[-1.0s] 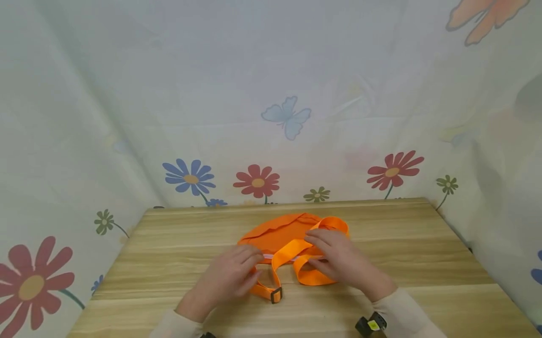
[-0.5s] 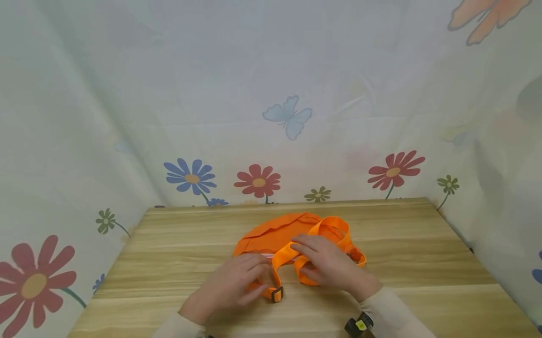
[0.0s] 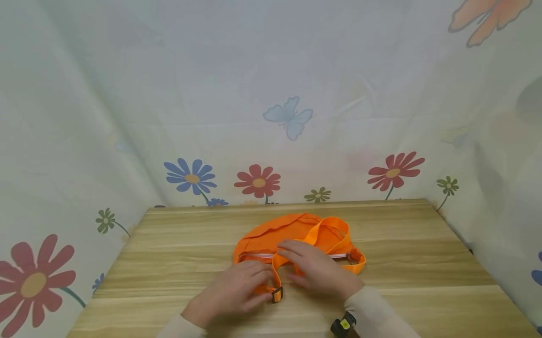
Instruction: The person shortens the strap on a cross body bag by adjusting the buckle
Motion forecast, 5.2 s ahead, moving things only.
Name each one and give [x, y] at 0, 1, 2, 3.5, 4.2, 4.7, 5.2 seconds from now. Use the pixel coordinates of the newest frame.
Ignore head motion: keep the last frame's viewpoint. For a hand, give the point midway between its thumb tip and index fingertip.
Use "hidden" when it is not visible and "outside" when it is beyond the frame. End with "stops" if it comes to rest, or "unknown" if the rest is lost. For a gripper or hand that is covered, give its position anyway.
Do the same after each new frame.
left hand: [269, 286] [268, 283] [270, 268] [268, 261] [270, 262] stops

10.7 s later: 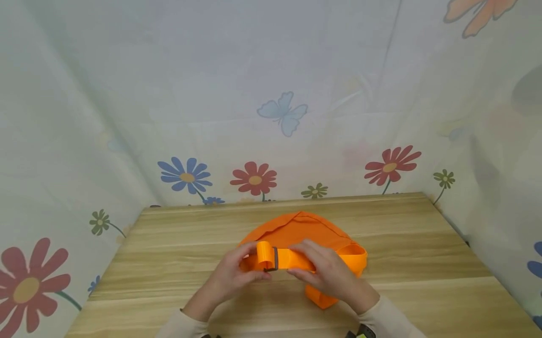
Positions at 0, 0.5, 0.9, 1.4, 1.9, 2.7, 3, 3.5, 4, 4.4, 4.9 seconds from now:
left hand: [265, 259] [272, 263] [272, 266] [268, 263] [258, 262] [241, 265] [233, 266] [235, 267] [259, 266] [277, 263] [273, 259]

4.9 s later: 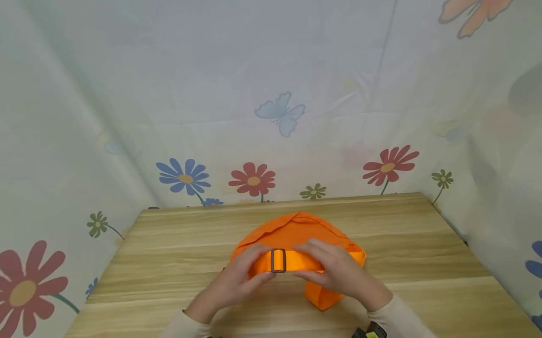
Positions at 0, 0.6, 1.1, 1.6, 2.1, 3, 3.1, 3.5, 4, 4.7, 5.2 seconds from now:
right hand: [287, 261] [285, 261] [283, 262] [285, 261] [288, 262] [278, 268] [278, 268] [289, 264] [287, 264] [280, 266] [279, 266]

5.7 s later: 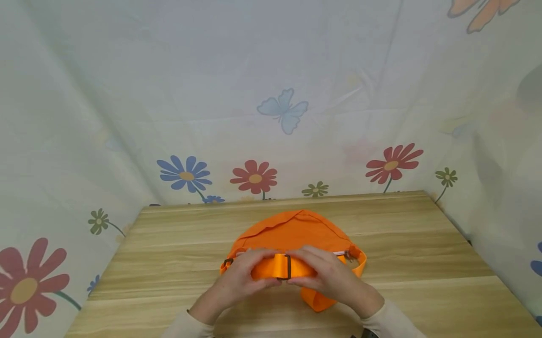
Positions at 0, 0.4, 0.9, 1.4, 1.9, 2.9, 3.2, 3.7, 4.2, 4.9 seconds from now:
left hand: [275, 266] [275, 267] [270, 266] [260, 266] [247, 266] [279, 265] [276, 263] stops
right hand: [281, 266] [280, 267] [283, 266] [285, 266] [288, 265] [281, 267] [287, 264] [293, 263] [293, 264] [288, 266]

